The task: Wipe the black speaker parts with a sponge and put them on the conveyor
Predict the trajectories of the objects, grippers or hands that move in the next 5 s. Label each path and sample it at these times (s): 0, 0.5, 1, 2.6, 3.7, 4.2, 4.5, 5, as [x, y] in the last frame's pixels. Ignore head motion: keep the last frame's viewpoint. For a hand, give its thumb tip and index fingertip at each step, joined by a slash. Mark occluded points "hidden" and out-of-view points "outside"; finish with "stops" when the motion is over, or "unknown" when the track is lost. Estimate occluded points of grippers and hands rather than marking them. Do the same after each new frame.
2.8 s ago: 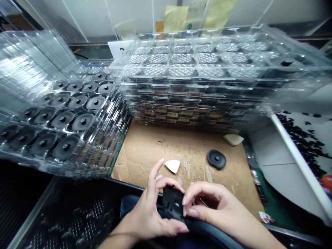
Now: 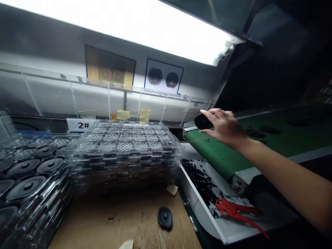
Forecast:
black oval speaker part: [204, 122] [169, 79] outside outside hidden outside outside outside
cream wedge sponge: [127, 245] [127, 245] [127, 245] outside hidden [129, 243] outside [148, 239]
right hand: [200, 126]/[202, 112] [160, 100]/[162, 43] outside outside outside [139, 246]/outside outside [146, 246]/[142, 235]

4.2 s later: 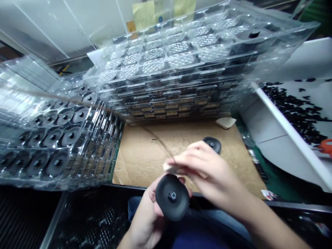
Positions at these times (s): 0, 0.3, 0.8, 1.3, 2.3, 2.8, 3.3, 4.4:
black oval speaker part: [172, 197] [171, 190] [167, 179] [164, 185] [170, 197] [173, 203] [168, 202] [164, 185]
cream wedge sponge: [170, 167] [186, 174] [192, 163] [158, 197] [172, 186] [178, 189] hidden [179, 181]
left hand: [167, 206]/[173, 174] [161, 195]/[164, 168] [157, 183]/[161, 163] [162, 193]/[162, 169] unknown
right hand: [183, 172]/[168, 173] [191, 170]/[183, 166] [190, 167]/[184, 158] [174, 197]/[160, 193] [199, 190]/[181, 180] [184, 189]/[164, 193] [178, 191]/[159, 190] [190, 188]/[173, 177]

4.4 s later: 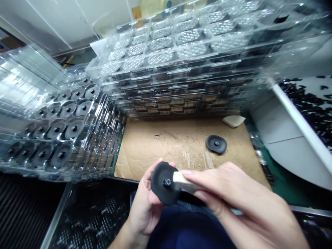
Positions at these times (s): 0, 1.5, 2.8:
cream wedge sponge: [184, 182] [203, 177] [161, 198]
left hand: [161, 193]/[161, 162] [151, 183]/[161, 161] [167, 202]/[169, 168]
right hand: [195, 188]/[177, 176] [202, 175]/[194, 168] [181, 204]/[163, 196]

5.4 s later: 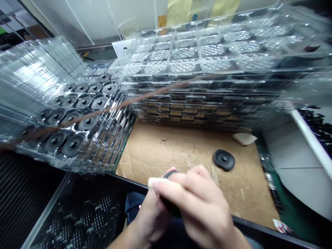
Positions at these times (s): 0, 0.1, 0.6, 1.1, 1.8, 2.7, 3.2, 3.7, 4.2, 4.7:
black oval speaker part: hidden [166, 180] [170, 186] [180, 189] [178, 203] [183, 197] [176, 194] [182, 212] [177, 203] [162, 192]
cream wedge sponge: [153, 183] [184, 170] [182, 178] [187, 208] hidden [187, 221] [180, 209] [177, 190] [175, 175] [181, 165]
right hand: [185, 183]/[166, 176] [186, 172]/[176, 166] [192, 182]/[183, 168] [199, 202]/[183, 195] [195, 188]/[186, 185] [204, 214]/[190, 204] [186, 208]/[169, 196] [199, 217]/[179, 196] [188, 180]/[174, 171] [189, 172]/[182, 168]

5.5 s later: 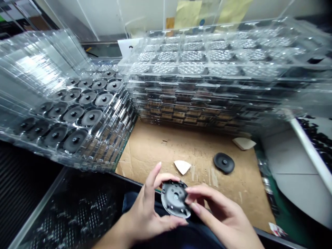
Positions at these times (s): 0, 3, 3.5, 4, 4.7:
black oval speaker part: hidden hidden [149, 170] [154, 155] [155, 155]
cream wedge sponge: [182, 167] [182, 167] [182, 165] [173, 172] [166, 157]
right hand: [191, 205]/[187, 195] outside [181, 169]/[179, 158] [177, 169]/[173, 168] [169, 160]/[162, 158]

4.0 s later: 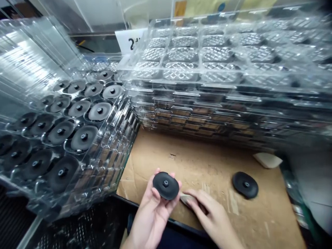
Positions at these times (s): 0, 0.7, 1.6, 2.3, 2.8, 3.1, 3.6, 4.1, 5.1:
black oval speaker part: [165, 185] [170, 192] [170, 191] [196, 219] [215, 231] [203, 228] [203, 226] [192, 208] [212, 232]
cream wedge sponge: [187, 200] [192, 199] [211, 218] hidden hidden outside hidden outside hidden
left hand: [154, 185]/[159, 170] [170, 205]/[159, 176] [167, 198]/[160, 174] [197, 223]/[182, 187] [211, 247]/[195, 194] [204, 248]/[187, 191] [212, 242]/[189, 192] [186, 211]/[178, 182] outside/[207, 216]
right hand: [192, 198]/[187, 194] [189, 203]/[179, 198] [199, 209]/[192, 203] [215, 247]/[198, 244] outside [240, 244]/[228, 245] outside [223, 225]/[213, 219] outside

